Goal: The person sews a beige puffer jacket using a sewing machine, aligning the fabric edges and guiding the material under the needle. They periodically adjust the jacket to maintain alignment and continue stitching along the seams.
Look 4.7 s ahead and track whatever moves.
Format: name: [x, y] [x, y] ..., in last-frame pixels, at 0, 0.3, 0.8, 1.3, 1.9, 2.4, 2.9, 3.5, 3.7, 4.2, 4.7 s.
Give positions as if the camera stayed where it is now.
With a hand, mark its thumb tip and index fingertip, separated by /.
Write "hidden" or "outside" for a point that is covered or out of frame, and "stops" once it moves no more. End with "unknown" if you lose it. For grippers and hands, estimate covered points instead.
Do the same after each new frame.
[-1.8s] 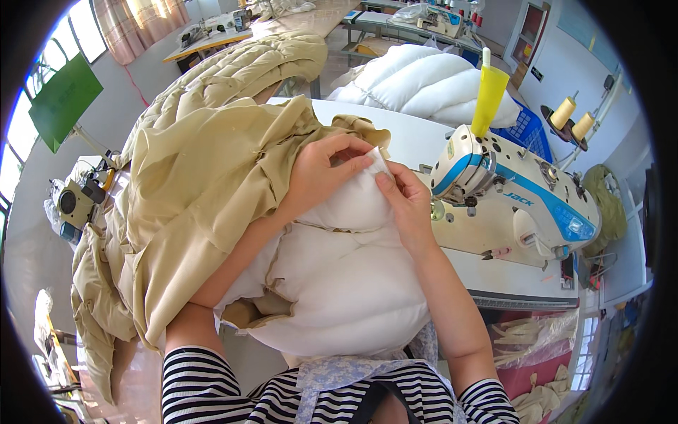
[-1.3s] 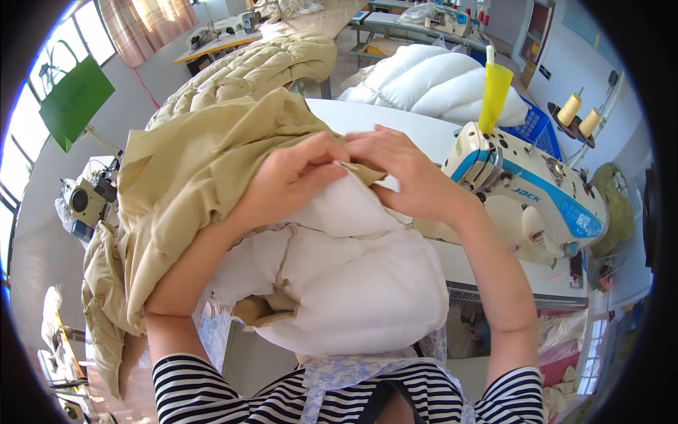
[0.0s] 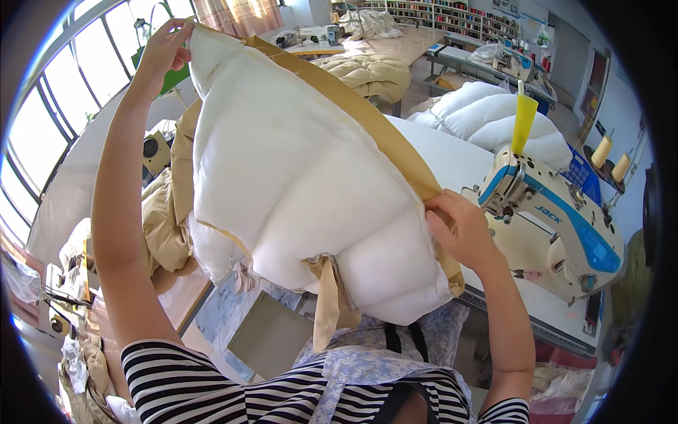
beige puffer jacket with white padding: [291, 185] [279, 218] [356, 173] [386, 212] [373, 226] [383, 229] [379, 229] [376, 229] [379, 226] [384, 219] [378, 220]
left hand: [189, 25]/[190, 30] [172, 74]/[175, 78] [416, 121]/[417, 120] [459, 154]/[459, 150] [461, 241]/[460, 236] [469, 256]/[467, 250] [465, 244]/[461, 245] [453, 258]/[466, 249] [458, 249]/[471, 242] [462, 237]/[474, 232] [462, 236]/[472, 231]
right hand: [425, 213]/[426, 208] [386, 290]/[403, 290] [409, 329]/[410, 333] [502, 269]/[516, 254] [419, 347]/[424, 343] [411, 314]/[388, 321] [466, 251]/[472, 252] [466, 242]/[472, 247] [474, 236]/[478, 243] [478, 228]/[482, 236] [479, 225]/[484, 236]

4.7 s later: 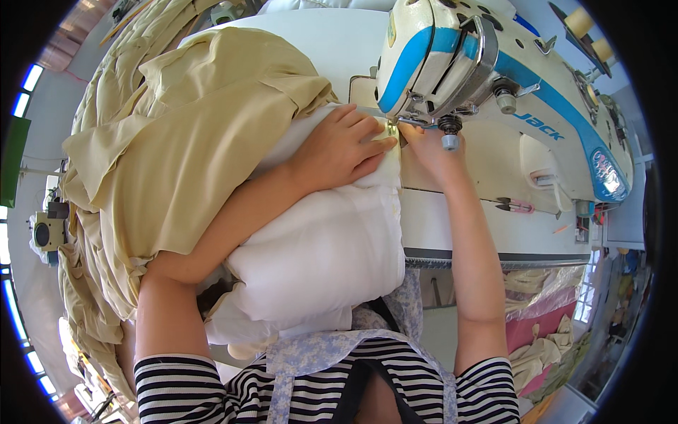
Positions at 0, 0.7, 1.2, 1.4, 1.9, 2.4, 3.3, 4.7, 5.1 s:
beige puffer jacket with white padding: [242, 185] [245, 198] [256, 227] [253, 215] [255, 195] [256, 186] [250, 179] [261, 182] [266, 180]
left hand: [376, 157]/[390, 145] [377, 147]/[397, 137] [353, 190]/[351, 172] [368, 177]/[359, 158] [367, 209]/[387, 196] [366, 195]/[385, 185] [362, 190]/[390, 182] [377, 185]/[382, 175] [372, 160]/[369, 155]
right hand: [400, 124]/[413, 137] [374, 273]/[374, 277] [395, 238]/[386, 222] [376, 232]/[363, 221] [387, 239]/[381, 222] [387, 240]/[380, 222] [387, 238]/[379, 213] [413, 198]/[412, 187] [397, 182]/[387, 169]

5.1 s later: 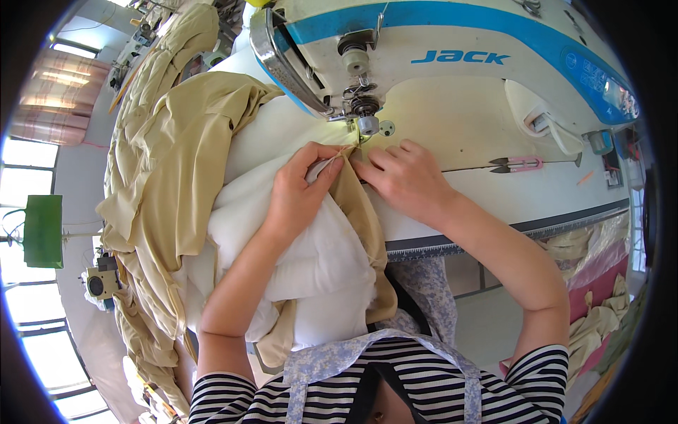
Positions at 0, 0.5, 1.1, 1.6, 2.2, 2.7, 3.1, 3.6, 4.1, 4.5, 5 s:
beige puffer jacket with white padding: [249, 207] [245, 204] [241, 203] [237, 201] [236, 205] [251, 178] [234, 194] [238, 199] [237, 199] [234, 192] [232, 184]
left hand: [339, 163]/[337, 158] [343, 181]/[346, 171] [350, 180]/[356, 171] [349, 175]/[359, 167] [267, 206]/[260, 178] [204, 123]/[196, 109] [348, 253]/[324, 243] [327, 210]/[332, 197] [354, 219]/[355, 213] [357, 214]/[359, 205] [357, 197]/[349, 190]
right hand: [378, 175]/[363, 165] [378, 185]/[366, 163] [376, 240]/[364, 227] [377, 244]/[364, 231] [379, 252]/[368, 239] [352, 274]/[348, 266] [346, 303]/[334, 298] [356, 313]/[348, 308] [361, 323]/[345, 312] [357, 320]/[344, 309] [353, 298]/[343, 292]

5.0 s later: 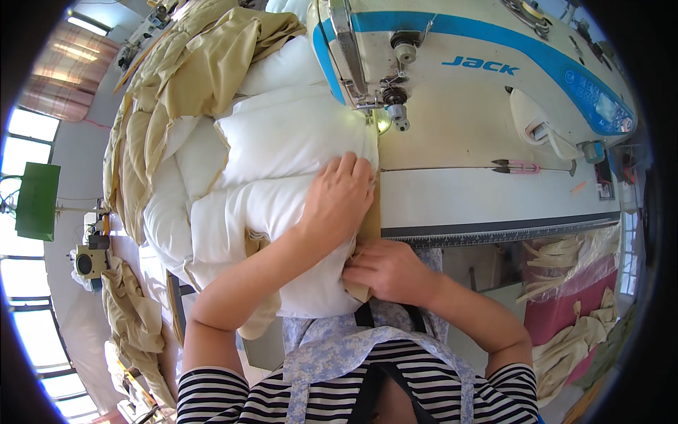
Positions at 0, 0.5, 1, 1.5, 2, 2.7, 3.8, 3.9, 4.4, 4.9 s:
beige puffer jacket with white padding: [249, 161] [252, 169] [254, 167] [251, 156] [248, 151] [252, 156] [255, 154] [254, 154] [252, 142] [251, 140]
left hand: [368, 186]/[362, 179] [318, 216]/[321, 206] [364, 228]/[368, 221] [367, 203]/[369, 195] [359, 146]/[364, 141] [344, 229]/[339, 219] [358, 220]/[369, 215] [362, 218]/[368, 215] [367, 176]/[367, 172] [347, 207]/[345, 195]
right hand: [358, 284]/[349, 277] [355, 303]/[345, 288] [363, 314]/[349, 296] [363, 293]/[349, 272] [367, 226]/[355, 211] [348, 308]/[338, 304] [357, 315]/[355, 308] [358, 314]/[355, 308] [359, 276]/[357, 268] [363, 293]/[354, 285]

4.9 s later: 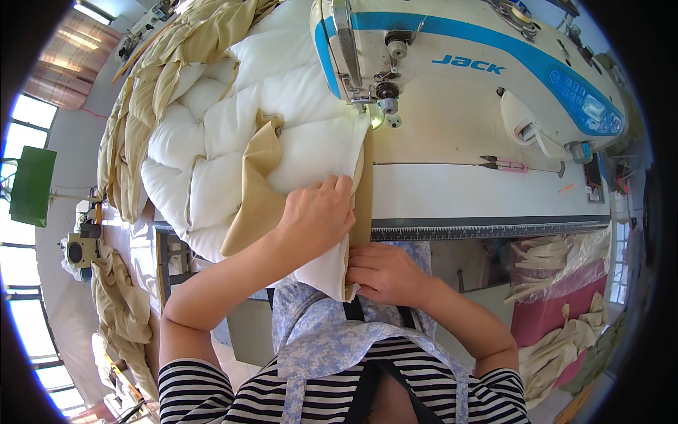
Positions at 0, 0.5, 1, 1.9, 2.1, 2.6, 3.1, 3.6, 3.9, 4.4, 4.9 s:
beige puffer jacket with white padding: [249, 129] [254, 126] [260, 125] [250, 123] [252, 113] [250, 115] [265, 112] [260, 115] [254, 119] stops
left hand: [339, 198]/[337, 187] [351, 203]/[361, 189] [343, 165]/[345, 159] [358, 172]/[361, 164] [359, 148]/[364, 136] [308, 165]/[312, 150] [333, 176]/[335, 164] [354, 192]/[365, 180] [358, 188]/[369, 175] [339, 174]/[344, 168] [320, 213]/[334, 202]
right hand: [352, 284]/[343, 275] [390, 137]/[391, 118] [349, 275]/[333, 260] [356, 271]/[352, 260] [349, 242]/[345, 230] [347, 265]/[340, 237] [355, 237]/[362, 228] [361, 244]/[367, 236] [361, 241]/[367, 233] [358, 202]/[363, 195] [376, 178]/[365, 175]

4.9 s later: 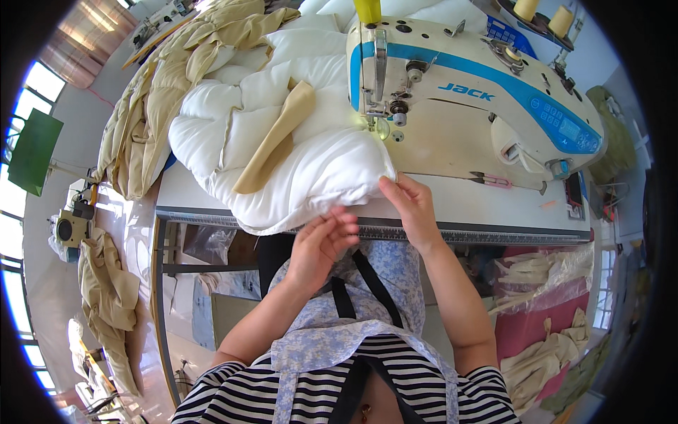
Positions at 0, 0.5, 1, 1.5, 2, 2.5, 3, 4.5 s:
beige puffer jacket with white padding: [275, 117] [268, 113] [270, 105] [269, 104] [271, 97] [267, 102] [263, 102] [273, 99]
left hand: [326, 211]/[338, 203] [316, 177]/[326, 173] [311, 165]/[320, 161] [330, 159]/[334, 146] [332, 164]/[323, 135] [328, 171]/[326, 181] [286, 164]/[302, 165] [330, 145]/[333, 133]
right hand: [380, 181]/[370, 179] [373, 188]/[362, 188] [374, 179]/[368, 180] [384, 171]/[371, 174] [380, 155]/[363, 159] [396, 140]/[367, 137] [367, 157]/[358, 158] [377, 180]/[372, 182]

